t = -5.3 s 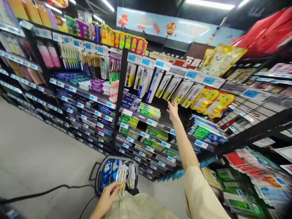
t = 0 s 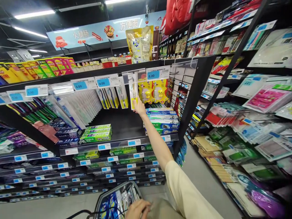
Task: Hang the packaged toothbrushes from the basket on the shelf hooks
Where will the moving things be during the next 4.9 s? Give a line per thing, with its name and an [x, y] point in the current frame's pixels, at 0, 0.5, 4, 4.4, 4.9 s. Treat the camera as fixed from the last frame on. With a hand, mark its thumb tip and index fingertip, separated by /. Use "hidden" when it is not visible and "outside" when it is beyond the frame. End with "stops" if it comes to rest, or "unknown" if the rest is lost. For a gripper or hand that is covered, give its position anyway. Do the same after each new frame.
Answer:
blue toothbrush in white and yellow pack: hidden hidden hidden [129, 204] outside
left hand: [149, 207]/[153, 207] [145, 211]/[150, 209] outside outside outside
right hand: [131, 99]/[137, 96] [140, 108]/[142, 107] unknown

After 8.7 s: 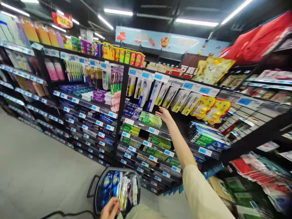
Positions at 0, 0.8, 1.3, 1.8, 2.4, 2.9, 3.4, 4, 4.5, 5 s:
pink toothbrush in white and yellow pack: hidden hidden hidden [128, 193] [132, 172] [138, 161] [143, 160] [167, 150] [208, 123] [214, 112]
left hand: [118, 201]/[120, 202] [124, 213]/[127, 214] outside outside [134, 176]/[130, 173] [140, 163]/[137, 164] [148, 163]/[142, 166] [160, 170]/[155, 169] [161, 177]/[158, 178] [159, 176]/[157, 179]
right hand: [159, 107]/[159, 107] [127, 194]/[128, 192] [124, 201]/[125, 201] [129, 199]/[129, 201] [133, 171]/[132, 182] [144, 174]/[140, 183] [146, 178]/[146, 181] [166, 159]/[162, 157] [208, 131]/[209, 128] [214, 121]/[217, 118]

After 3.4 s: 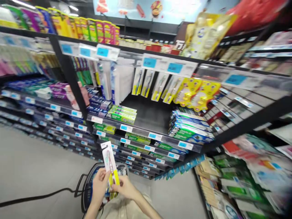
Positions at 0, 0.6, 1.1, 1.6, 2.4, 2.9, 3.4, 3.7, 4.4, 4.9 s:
pink toothbrush in white and yellow pack: [110, 164] [136, 150] [180, 114] [187, 100] [175, 91] [174, 89] stops
left hand: [112, 170]/[108, 172] [125, 177]/[124, 173] [127, 183]/[128, 182] [126, 183]/[128, 182] [127, 182]/[128, 182] [125, 184]/[126, 184] [127, 190]/[130, 190] [124, 191]/[127, 192] [107, 218]/outside outside
right hand: [111, 186]/[113, 187] [132, 164]/[132, 159] [180, 127]/[185, 121] [188, 113]/[195, 107] [177, 96]/[181, 94] [177, 92]/[178, 92] [163, 113]/[167, 109] [125, 166]/[122, 163] [119, 186]/[120, 186] [115, 192]/[119, 189]

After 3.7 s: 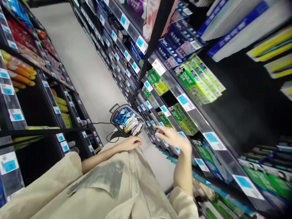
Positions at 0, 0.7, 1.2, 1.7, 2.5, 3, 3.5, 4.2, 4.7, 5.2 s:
gold toothbrush in white and yellow pack: hidden hidden [132, 125] [128, 123] [132, 121] [146, 123] [185, 130] hidden hidden outside
left hand: [140, 143]/[142, 145] [120, 139]/[121, 143] [120, 143]/[120, 147] [121, 140]/[122, 145] [125, 136]/[124, 138] unknown
right hand: [156, 133]/[153, 127] [133, 129]/[134, 129] [129, 128]/[131, 129] [131, 129]/[131, 128] [129, 125]/[132, 124] unknown

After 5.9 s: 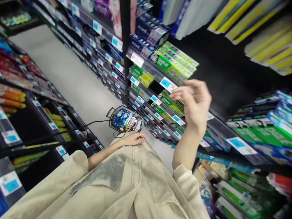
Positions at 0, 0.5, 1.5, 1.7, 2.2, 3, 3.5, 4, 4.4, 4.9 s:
blue toothbrush in white and yellow pack: hidden hidden [138, 127] [138, 127] [134, 121] [141, 107] [144, 109] [137, 112] [137, 113] [140, 110]
left hand: [145, 140]/[146, 141] [132, 138]/[135, 139] [133, 144]/[135, 144] [132, 144]/[135, 144] [134, 130]/[135, 130] [139, 117]/[139, 116] [142, 121]/[140, 117] [138, 119]/[146, 116] [136, 119]/[145, 116] [141, 121]/[140, 119]
right hand: [183, 91]/[184, 78] [133, 127]/[134, 124] [136, 133]/[137, 132] [135, 134]/[137, 133] [137, 129]/[137, 128] [140, 125]/[140, 123] [138, 127]/[139, 126] [141, 131]/[140, 130] [139, 131]/[138, 130] [143, 127]/[140, 133]

